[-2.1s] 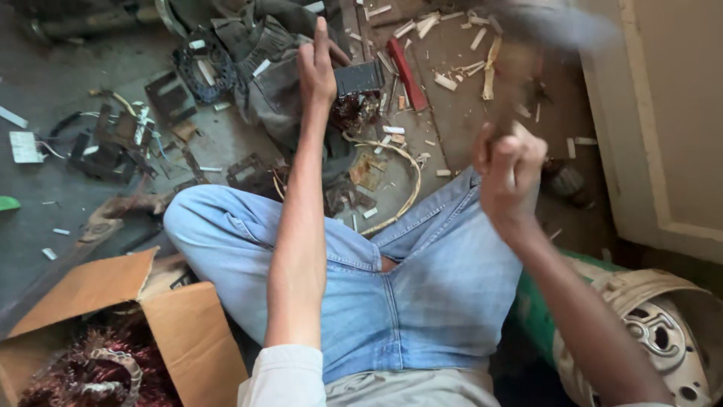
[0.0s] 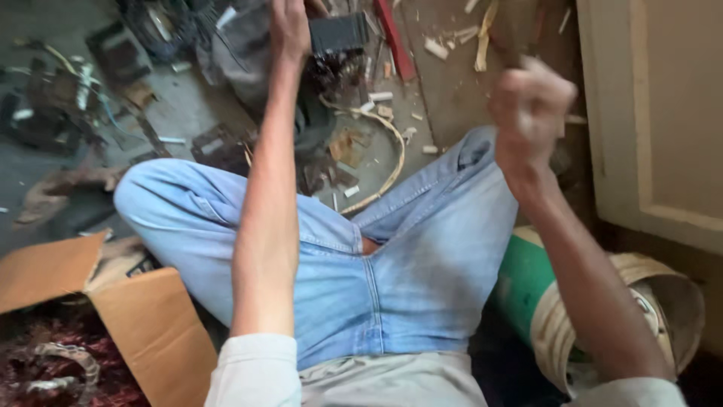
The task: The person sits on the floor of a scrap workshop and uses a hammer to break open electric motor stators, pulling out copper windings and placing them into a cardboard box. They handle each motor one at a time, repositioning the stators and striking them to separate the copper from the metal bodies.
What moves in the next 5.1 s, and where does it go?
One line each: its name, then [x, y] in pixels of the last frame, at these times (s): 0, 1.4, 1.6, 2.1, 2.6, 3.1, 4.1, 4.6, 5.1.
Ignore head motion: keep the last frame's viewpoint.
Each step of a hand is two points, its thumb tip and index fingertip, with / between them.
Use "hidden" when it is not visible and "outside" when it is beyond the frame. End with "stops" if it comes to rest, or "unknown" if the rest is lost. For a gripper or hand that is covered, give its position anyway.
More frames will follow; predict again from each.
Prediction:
wooden-handled hammer: [522, 34] [433, 101] [425, 112] [431, 117] [414, 110] [419, 108] [417, 111] stops
left hand: outside outside [265, 86]/[275, 90] [299, 94]/[306, 107] [313, 96]/[311, 108] [318, 91]/[316, 100] [330, 104]/[319, 105] [330, 108]/[317, 109] [340, 112]/[327, 111]
right hand: [510, 81]/[492, 105] [422, 125]/[408, 155] [409, 124]/[399, 147] [403, 123]/[400, 126] [388, 117]/[382, 125] [386, 105]/[383, 113] [372, 114]/[377, 129] [371, 117]/[377, 125] [375, 113]/[379, 123]

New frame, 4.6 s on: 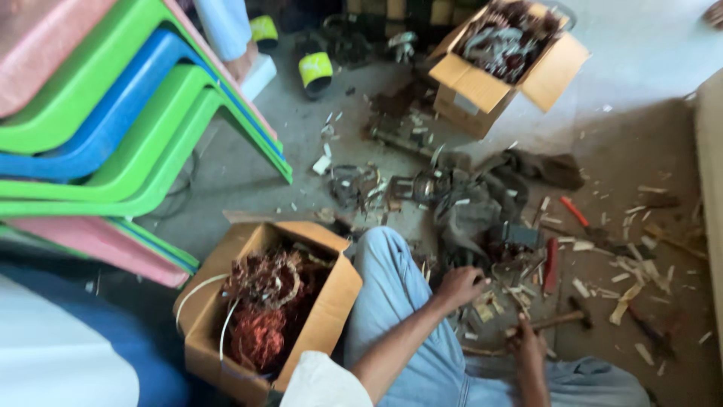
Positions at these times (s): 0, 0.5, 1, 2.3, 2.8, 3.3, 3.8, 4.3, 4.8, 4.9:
wooden-handled hammer: [555, 320] [559, 322] [560, 324] [563, 329] [566, 335] [568, 336] [563, 333] [592, 319] [670, 377] [649, 365]
left hand: [501, 277]/[488, 275] [506, 283]/[495, 279] [503, 284]/[496, 278] [503, 291]/[493, 285] [501, 289]/[492, 283] [498, 289]/[488, 283] [481, 260]/[477, 258] [540, 219]/[519, 227] [531, 212]/[518, 226] [529, 211]/[515, 224]
right hand: [521, 303]/[520, 312] [527, 301]/[524, 310] [526, 301]/[520, 309] [528, 310]/[525, 311] [545, 319]/[531, 323] [546, 318]/[527, 326] [562, 332]/[537, 334] [565, 337]/[538, 340] [599, 369]/[570, 364] [560, 348]/[539, 352]

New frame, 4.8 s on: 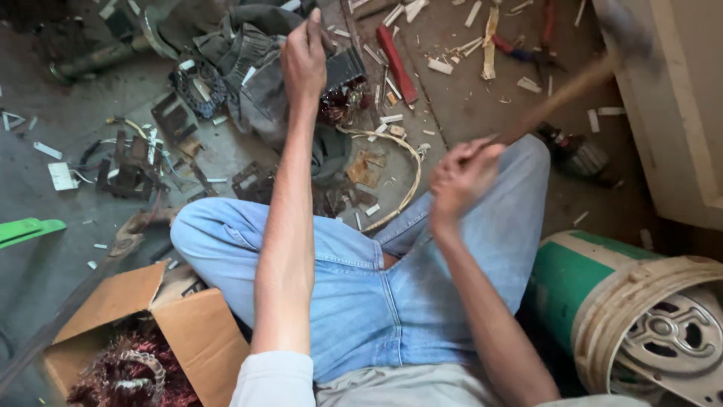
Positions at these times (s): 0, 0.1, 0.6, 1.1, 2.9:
wooden-handled hammer: [554, 102] [530, 106] [379, 129] [368, 133] [349, 150]
left hand: [316, 7]/[323, 37] [314, 7]/[319, 37] [318, 20]/[320, 37] [300, 23]/[305, 49] unknown
right hand: [488, 144]/[462, 161] [446, 151]/[431, 170] [424, 159]/[416, 189] [400, 163]/[393, 194] [368, 177]/[358, 202]

